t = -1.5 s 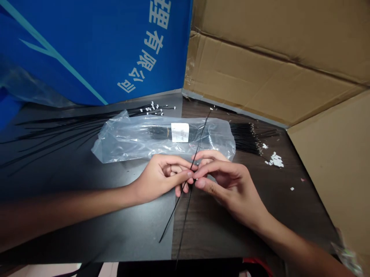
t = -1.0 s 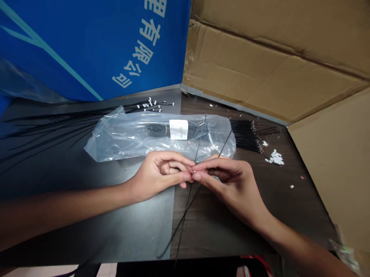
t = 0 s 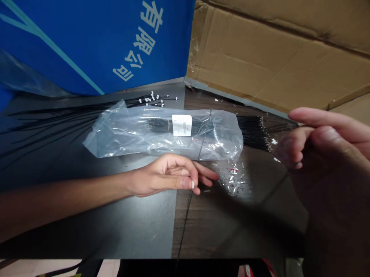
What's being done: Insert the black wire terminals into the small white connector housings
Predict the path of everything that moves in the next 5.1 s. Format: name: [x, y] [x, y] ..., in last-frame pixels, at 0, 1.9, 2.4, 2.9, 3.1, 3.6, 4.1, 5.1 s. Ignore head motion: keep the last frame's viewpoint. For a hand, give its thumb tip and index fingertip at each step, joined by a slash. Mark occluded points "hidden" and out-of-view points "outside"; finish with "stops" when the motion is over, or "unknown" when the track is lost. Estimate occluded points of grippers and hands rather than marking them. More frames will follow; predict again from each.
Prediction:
thin black wire: [272, 192] [238, 189] [251, 192] [271, 196] [282, 199] [269, 198] [277, 205] [264, 190]
small white connector housing: [193, 185] hidden [212, 252] [194, 193] [189, 176] [191, 178] [191, 177] [192, 175]
right hand: [307, 131]/[289, 117] [259, 123]/[253, 125] unknown

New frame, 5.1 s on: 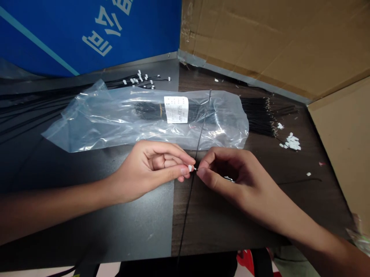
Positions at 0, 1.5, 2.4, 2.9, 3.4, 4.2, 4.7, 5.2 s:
thin black wire: [282, 184] [277, 187] [278, 186] [278, 189] [291, 185] [156, 110] [105, 103] [59, 96]
small white connector housing: [190, 168] [193, 173] [190, 173] [189, 172] [187, 159] hidden hidden [132, 70]
left hand: [193, 174]/[196, 167] [191, 177]/[202, 174] [189, 177]/[199, 176] [188, 173]/[197, 176] [183, 160]/[191, 163] unknown
right hand: [199, 176]/[200, 184] [190, 184]/[205, 187] [186, 186]/[200, 186] [186, 190]/[200, 186] [197, 172]/[197, 175] [211, 164]/[208, 160] outside [293, 115]/[296, 121]

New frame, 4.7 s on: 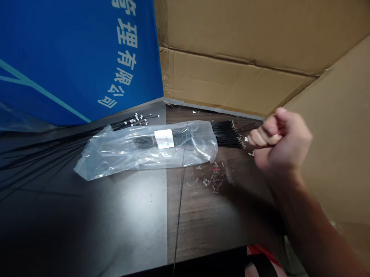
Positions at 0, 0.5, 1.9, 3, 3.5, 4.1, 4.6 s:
thin black wire: [118, 145] [88, 144] hidden hidden hidden hidden hidden
thin black wire: [181, 192] [181, 192] [181, 192] [193, 175] [206, 190] [219, 190] [220, 189]
small white connector housing: hidden hidden hidden [157, 170] [164, 183] [163, 177] hidden
right hand: [275, 111]/[277, 135] [253, 132]/[256, 135] [177, 176]/[180, 174] [207, 180]/[203, 178] [183, 191]/[180, 192] [181, 187]/[185, 195] [186, 189]/[184, 193]

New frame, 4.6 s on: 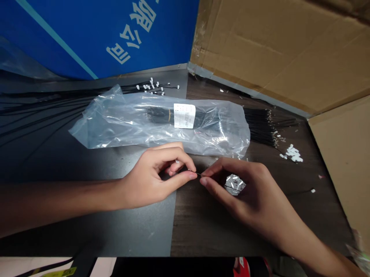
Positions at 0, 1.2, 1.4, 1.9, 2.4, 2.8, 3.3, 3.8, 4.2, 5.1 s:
thin black wire: [254, 193] [264, 187] [263, 188] [263, 189] [263, 188] stops
small white connector housing: hidden hidden [184, 161] [196, 168] [196, 166] [198, 170] [195, 169] [197, 169] [198, 171] [198, 171]
left hand: [192, 171]/[193, 176] [190, 166]/[209, 167] [194, 161]/[211, 161] [199, 176]/[202, 169] [196, 171]/[207, 170] [197, 172]/[199, 173] [192, 171]/[202, 171] [197, 172]/[208, 169] [197, 175]/[209, 172] [199, 174]/[210, 173]
right hand: [205, 182]/[202, 187] [207, 176]/[209, 184] [207, 175]/[209, 183] [207, 178]/[207, 183] stops

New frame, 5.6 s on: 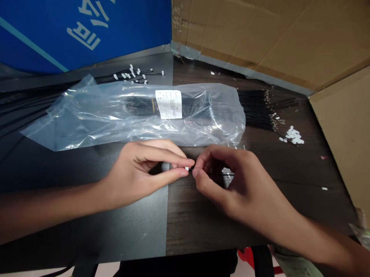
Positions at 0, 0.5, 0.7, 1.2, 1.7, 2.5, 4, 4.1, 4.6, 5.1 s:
thin black wire: [257, 178] [255, 186] [255, 185] [254, 187] [253, 186] [258, 189] hidden [9, 79] hidden hidden
small white connector housing: [187, 168] [186, 174] [184, 171] [184, 169] [184, 170] [183, 166] hidden [107, 60] hidden hidden
left hand: [187, 170]/[199, 170] [187, 175]/[200, 176] [186, 173]/[200, 171] [185, 171]/[193, 172] [185, 174]/[192, 174] [183, 169]/[188, 169] unknown
right hand: [196, 176]/[196, 181] [190, 176]/[191, 180] [190, 177]/[195, 183] [188, 178]/[193, 181] [187, 176]/[191, 183] [186, 171]/[190, 181] [271, 115]/[275, 114] [272, 115]/[275, 113] [286, 93]/[281, 95] [193, 175]/[194, 175]

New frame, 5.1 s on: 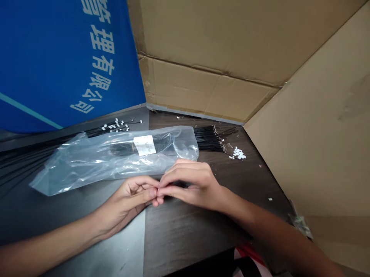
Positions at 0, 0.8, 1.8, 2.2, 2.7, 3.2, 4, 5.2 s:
small white connector housing: hidden [162, 201] hidden hidden hidden hidden [157, 187] [159, 190]
thin black wire: hidden hidden [177, 157] [191, 184] [184, 188] [185, 184] [205, 182] [208, 181]
left hand: [161, 191]/[162, 191] [161, 200]/[158, 205] [162, 205]/[162, 203] [157, 189]/[158, 186] [159, 197]/[160, 199] [160, 195]/[162, 195] [161, 192]/[164, 180] [163, 194]/[161, 190]
right hand: [157, 194]/[159, 195] [226, 129]/[228, 129] [195, 171]/[191, 173] [179, 186]/[176, 194] [167, 197]/[163, 197] [166, 197]/[163, 199] [166, 191]/[166, 197] [169, 191]/[167, 196]

